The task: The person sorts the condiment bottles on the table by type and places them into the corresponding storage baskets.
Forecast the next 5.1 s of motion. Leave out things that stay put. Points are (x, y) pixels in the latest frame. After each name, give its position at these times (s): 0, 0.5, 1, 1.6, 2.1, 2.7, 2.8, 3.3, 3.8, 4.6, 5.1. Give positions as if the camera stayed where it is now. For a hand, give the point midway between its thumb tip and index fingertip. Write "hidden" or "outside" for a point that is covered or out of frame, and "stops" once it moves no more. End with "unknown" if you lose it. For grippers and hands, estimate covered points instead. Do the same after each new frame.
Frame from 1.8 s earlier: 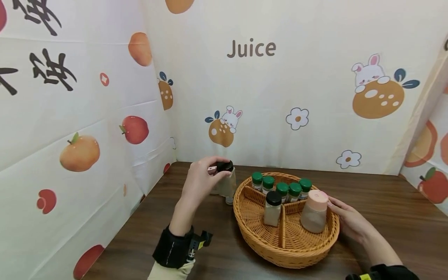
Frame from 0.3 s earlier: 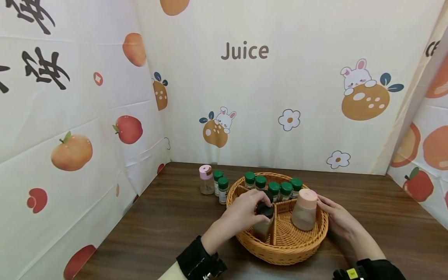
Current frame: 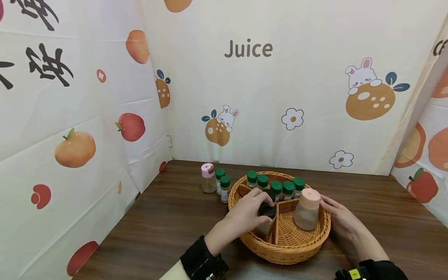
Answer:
left hand: (273, 216) (255, 206) (227, 191) (206, 184) (203, 175) (208, 165) (210, 166) (210, 169) (205, 167) (203, 162) (206, 159)

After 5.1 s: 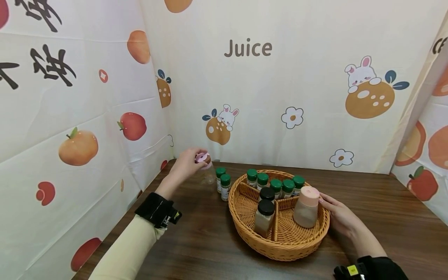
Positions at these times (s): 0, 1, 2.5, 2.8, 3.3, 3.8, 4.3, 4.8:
clear bottle with lilac-pink lid: (206, 169) (216, 165) (261, 183) (271, 187) (286, 193) (295, 209) (304, 221) (304, 222)
left hand: (206, 158) (218, 154) (265, 172) (277, 177) (294, 185) (306, 202) (316, 215) (316, 219)

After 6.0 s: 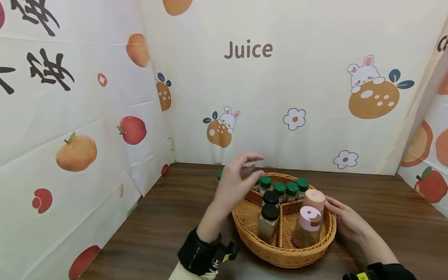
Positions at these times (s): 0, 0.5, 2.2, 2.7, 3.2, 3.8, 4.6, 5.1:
small green-capped spice bottle: (229, 191) (229, 191) (229, 191) (226, 193) (226, 192) (224, 184) (253, 158) (266, 143)
left hand: (264, 166) (231, 152) (231, 176) (231, 180) (233, 185) (228, 176) (256, 150) (271, 133)

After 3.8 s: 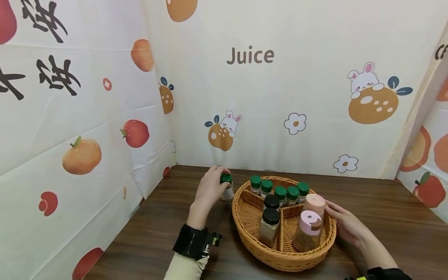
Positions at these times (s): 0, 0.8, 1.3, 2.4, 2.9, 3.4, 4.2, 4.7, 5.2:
small green-capped spice bottle: (227, 187) (255, 162) (268, 148) (286, 143) (288, 155) (284, 165) (292, 177) (294, 182) (292, 182)
left hand: (230, 179) (258, 154) (273, 138) (291, 131) (293, 144) (288, 156) (296, 178) (295, 182) (293, 178)

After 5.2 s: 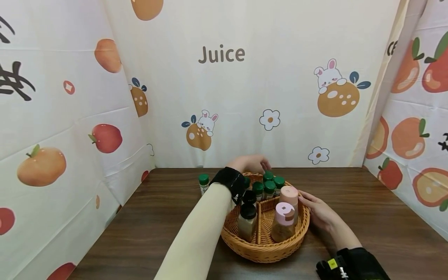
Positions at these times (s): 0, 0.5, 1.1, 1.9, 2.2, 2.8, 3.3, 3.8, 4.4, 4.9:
small green-capped spice bottle: (204, 185) (204, 185) (204, 185) (205, 187) (205, 187) (206, 177) (219, 164) (243, 160) (256, 167) (258, 170)
left hand: (268, 173) (242, 161) (210, 167) (205, 181) (204, 180) (206, 170) (220, 158) (243, 154) (257, 162) (259, 167)

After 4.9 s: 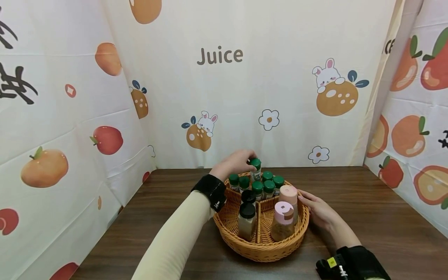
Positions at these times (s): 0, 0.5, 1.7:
small green-capped spice bottle: (256, 170) (257, 172) (255, 178)
left hand: (258, 167) (259, 171) (256, 178)

